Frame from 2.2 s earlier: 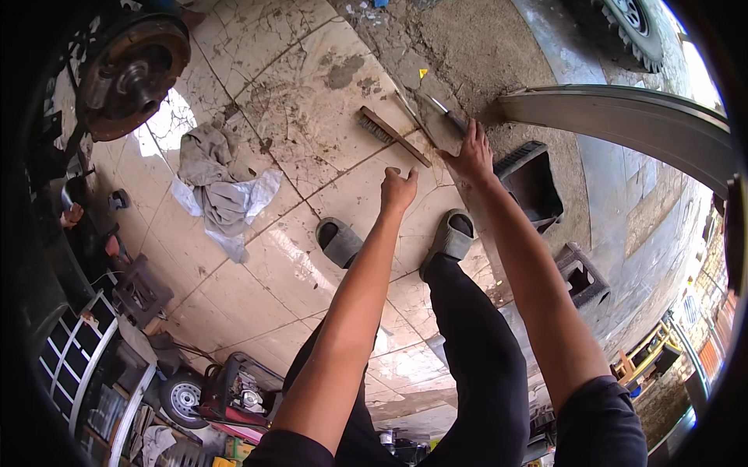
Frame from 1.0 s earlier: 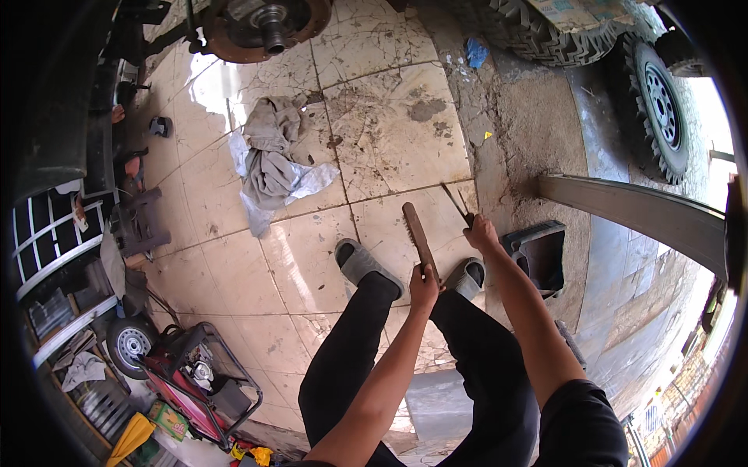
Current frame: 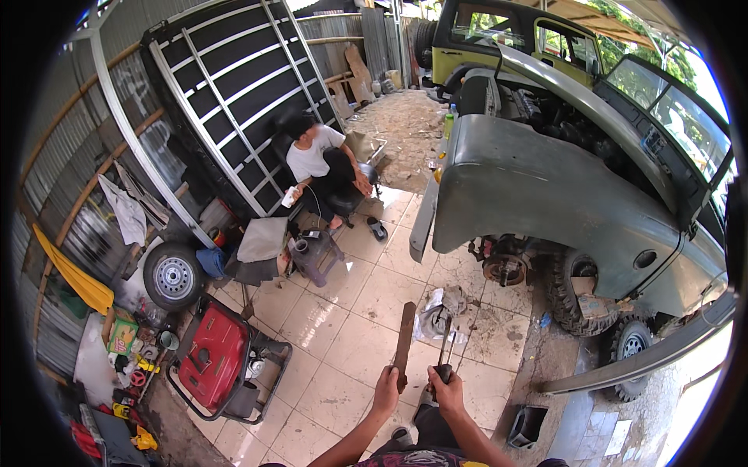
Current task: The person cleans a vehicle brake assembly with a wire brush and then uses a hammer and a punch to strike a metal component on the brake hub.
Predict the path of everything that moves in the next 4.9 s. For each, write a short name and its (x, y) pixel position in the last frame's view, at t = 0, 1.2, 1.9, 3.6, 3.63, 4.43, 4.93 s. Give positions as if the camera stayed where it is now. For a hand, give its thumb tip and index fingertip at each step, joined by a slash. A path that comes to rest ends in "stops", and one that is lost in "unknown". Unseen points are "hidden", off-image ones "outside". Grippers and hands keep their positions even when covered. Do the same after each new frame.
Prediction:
large wooden wire brush: (404, 342) (375, 154) (390, 99) (463, 78) (466, 77) (507, 103) (526, 116)
black-handled screwdriver (punch): (446, 364) (384, 151) (413, 96) (469, 80) (470, 80) (500, 102) (512, 111)
small thin wire brush: (444, 344) (379, 136) (409, 88) (470, 74) (472, 74) (507, 99) (509, 106)
left hand: (394, 368)/(402, 374) (371, 156)/(375, 161) (389, 100)/(391, 104) (460, 76)/(455, 79) (464, 75)/(459, 79) (506, 101)/(503, 103) (525, 111)/(525, 114)
right hand: (430, 370)/(431, 376) (372, 156)/(376, 162) (407, 99)/(407, 102) (465, 81)/(465, 83) (467, 81)/(467, 83) (496, 101)/(497, 104) (509, 110)/(507, 112)

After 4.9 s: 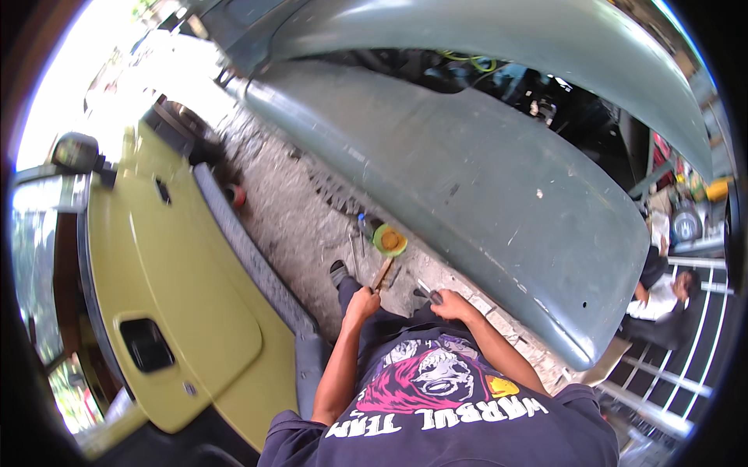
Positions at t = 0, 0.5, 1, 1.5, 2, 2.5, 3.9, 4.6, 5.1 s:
large wooden wire brush: (381, 277) (364, 239) (376, 240) (398, 252) (414, 244) (438, 245) (418, 262) (424, 276) (414, 271)
black-handled screwdriver (punch): (431, 294) (395, 273) (404, 296) (440, 294) (461, 291) (475, 283) (428, 283) (416, 282) (416, 282)
small thin wire brush: (428, 307) (422, 295) (417, 285) hidden hidden hidden (438, 278) stops
left hand: (376, 288)/(371, 292) (349, 239)/(343, 245) (367, 241)/(360, 242) (404, 253)/(406, 246) (415, 247)/(417, 241) (417, 246)/(417, 244) (408, 260)/(412, 256) (405, 270)/(414, 266) (398, 252)/(404, 250)
right hand: (433, 304)/(437, 302) (386, 283)/(393, 292) (393, 294)/(395, 299) (432, 294)/(436, 298) (455, 287)/(456, 291) (461, 280)/(462, 282) (425, 287)/(434, 290) (409, 275)/(413, 273) (416, 278)/(421, 280)

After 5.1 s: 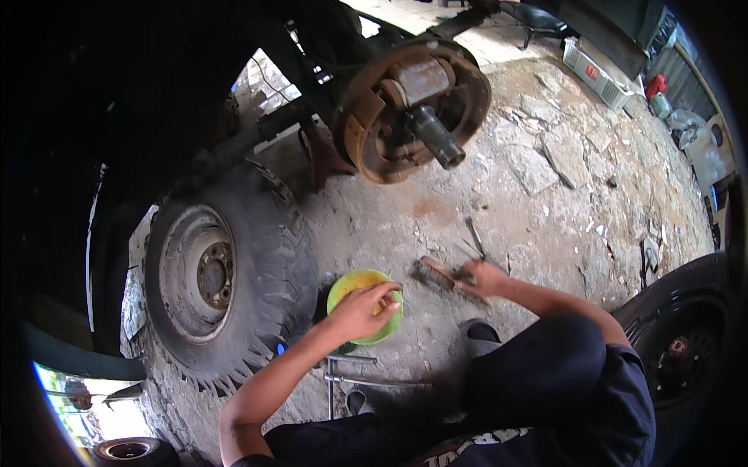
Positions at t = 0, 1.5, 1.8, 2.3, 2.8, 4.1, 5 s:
small thin wire brush: (476, 238) (538, 150) (476, 59) (481, 66) (485, 72) (412, 140) (442, 150)
left hand: (397, 302)/(396, 285) (354, 134)/(325, 108) (376, 121)/(341, 94) (374, 121)/(341, 95) stops
right hand: (462, 281)/(468, 271) (538, 165)/(538, 165) (519, 76)/(513, 73) (512, 82)/(507, 83) (517, 87)/(513, 86) (453, 178)/(450, 161) (479, 187)/(469, 166)

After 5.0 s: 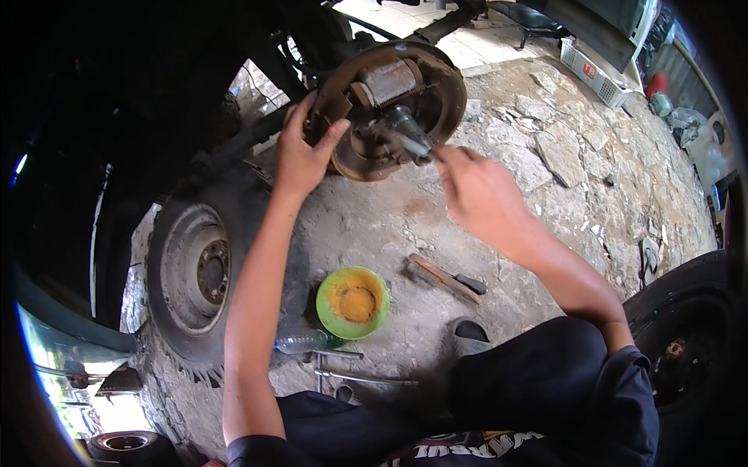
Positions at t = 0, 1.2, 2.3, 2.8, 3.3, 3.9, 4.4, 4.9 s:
small thin wire brush: (415, 146) (452, 108) (443, 135) (440, 62) (489, 141) (446, 255) (463, 258) (463, 258)
left hand: (345, 123)/(320, 93) (343, 123)/(319, 94) (345, 124)/(321, 94) (347, 123)/(322, 94) (344, 131)/(316, 95) (333, 234)/(333, 221) (347, 319)/(343, 315) (362, 373)/(362, 370)
right hand: (453, 181)/(443, 161) (484, 141)/(468, 118) (474, 157)/(465, 137) (485, 74)/(467, 63) (497, 155)/(495, 150) (455, 245)/(456, 239) (399, 293)/(400, 289) (393, 356)/(397, 346)

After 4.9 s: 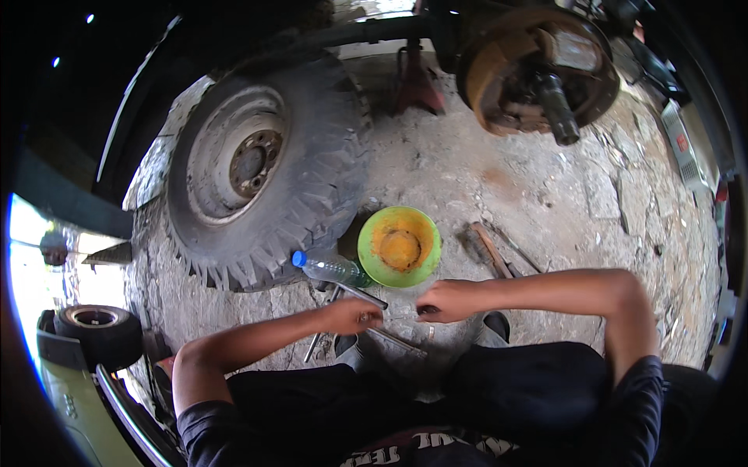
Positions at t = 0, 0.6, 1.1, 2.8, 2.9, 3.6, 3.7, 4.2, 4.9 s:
black-handled screwdriver (punch): (513, 270) (513, 270) (513, 270) (513, 270) (513, 270) (513, 270) (513, 270) (512, 271) (447, 267)
T-handle socket wrench: (386, 335) (361, 322) (354, 332) (449, 279) (450, 277) (502, 201) (506, 206) (513, 212) (513, 212)
short steel bar: (363, 295) (363, 295) hidden (384, 255) (385, 252) (437, 235) (445, 240) (457, 235) (457, 235)
left hand: (378, 324)/(379, 320) (338, 313)/(331, 296) (327, 307)/(324, 310) (415, 258)/(419, 277) (415, 254)/(418, 274) (462, 202)/(459, 191) (469, 206)/(462, 193) (452, 250)/(452, 241) (345, 302)/(350, 298)
right hand: (423, 320)/(429, 311) (377, 336)/(387, 326) (368, 344)/(376, 334) (471, 284)/(479, 273) (469, 282)/(479, 272) (513, 213)/(521, 216) (518, 214)/(524, 215) (506, 274)/(511, 263) (452, 285)/(454, 275)

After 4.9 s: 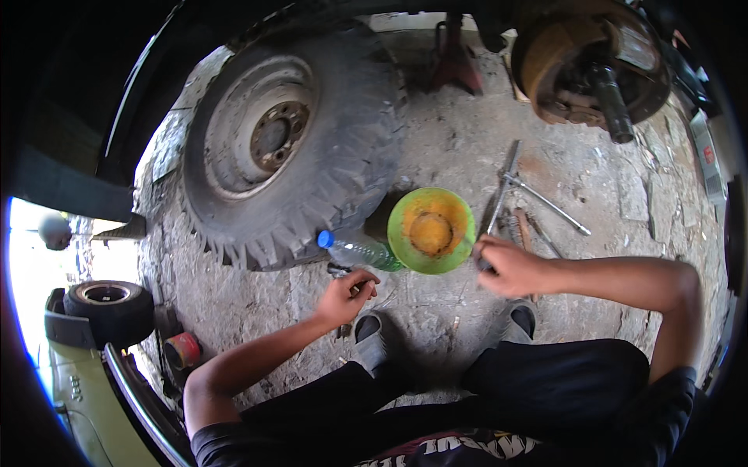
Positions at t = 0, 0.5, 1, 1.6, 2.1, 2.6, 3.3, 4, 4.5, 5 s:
black-handled screwdriver (punch): (482, 257) (368, 292) (439, 272) (519, 223) (547, 232) (529, 237) (467, 204) (550, 151) (564, 150) (565, 148)
dark metal hammer: (341, 294) (336, 295) (352, 296) (523, 227) (555, 241) (549, 242) (539, 227) (579, 229) (579, 234) (557, 245)
left hand: (370, 287)/(374, 283) (345, 296)/(336, 292) (359, 304)/(351, 298) (495, 241)/(493, 221) (509, 243)/(518, 238) (514, 245)/(521, 244) (471, 210)/(467, 207) (569, 178)/(550, 177) (575, 128)/(565, 147) (581, 123)/(565, 139)
right hand: (485, 276)/(487, 265) (377, 302)/(372, 294) (426, 295)/(437, 257) (516, 202)/(503, 225) (560, 211)/(535, 226) (563, 209)/(534, 230) (560, 205)/(533, 196) (559, 205)/(546, 202) (589, 182)/(544, 194) (585, 182)/(544, 190)

